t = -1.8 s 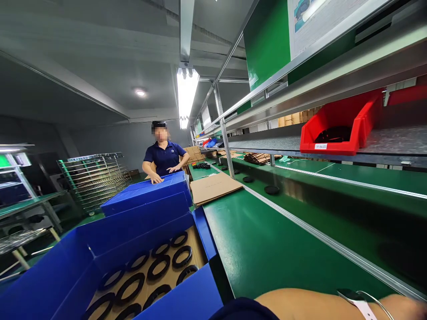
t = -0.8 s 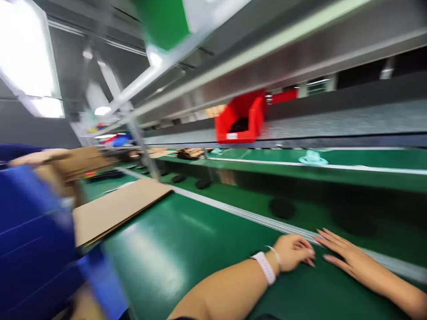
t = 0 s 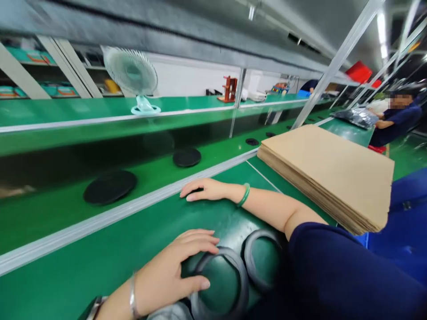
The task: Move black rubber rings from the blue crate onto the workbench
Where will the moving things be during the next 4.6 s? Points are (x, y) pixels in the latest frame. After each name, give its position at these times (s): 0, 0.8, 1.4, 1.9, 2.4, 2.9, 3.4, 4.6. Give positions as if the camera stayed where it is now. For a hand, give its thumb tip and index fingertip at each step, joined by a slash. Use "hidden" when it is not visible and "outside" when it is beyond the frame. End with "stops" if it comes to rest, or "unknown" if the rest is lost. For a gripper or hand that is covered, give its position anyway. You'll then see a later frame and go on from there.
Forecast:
black rubber ring: (219, 283) (191, 247) (195, 239) (170, 203) (163, 206) (162, 205) (164, 206) (165, 206)
black round plastic disc: (252, 141) (252, 141) (250, 143) (230, 154) (164, 187) (157, 189) (159, 200) (164, 200)
left hand: (212, 282)/(219, 255) (185, 229)/(187, 218) (190, 263)/(194, 258) (172, 218)/(158, 213) (173, 222)/(151, 215) (172, 222)/(151, 214) (172, 222)/(155, 207) (174, 223)/(155, 208)
right hand: (188, 204)/(182, 201) (192, 203)/(185, 200) (237, 143)/(241, 139) unknown

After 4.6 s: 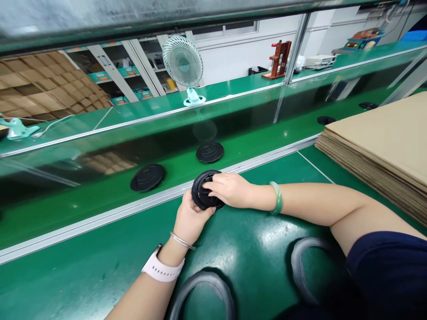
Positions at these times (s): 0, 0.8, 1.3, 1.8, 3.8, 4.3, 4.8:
black rubber ring: (209, 190) (211, 192) (208, 194) (248, 134) hidden hidden (232, 148)
black round plastic disc: (209, 189) (209, 192) (207, 195) (249, 134) hidden hidden (232, 148)
left hand: (217, 207)/(202, 190) (215, 203)/(200, 186) (206, 195)/(199, 187) (195, 189)/(194, 181) unknown
right hand: (208, 193)/(206, 187) (210, 180)/(216, 178) (207, 195)/(209, 181) (238, 150)/(239, 140) unknown

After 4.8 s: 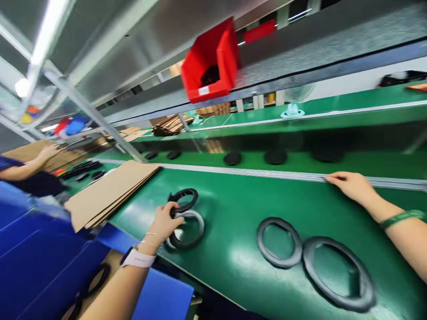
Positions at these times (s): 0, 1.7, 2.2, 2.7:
bunch of black rubber rings: (183, 218) hidden hidden (259, 184)
bunch of black rubber rings: hidden outside outside (133, 234)
left hand: (179, 220)/(177, 210) outside unknown

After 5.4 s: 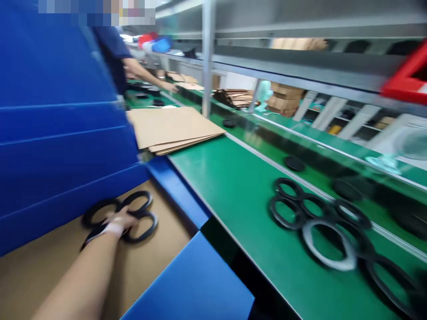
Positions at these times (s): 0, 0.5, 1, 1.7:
bunch of black rubber rings: hidden hidden (301, 269) (342, 288)

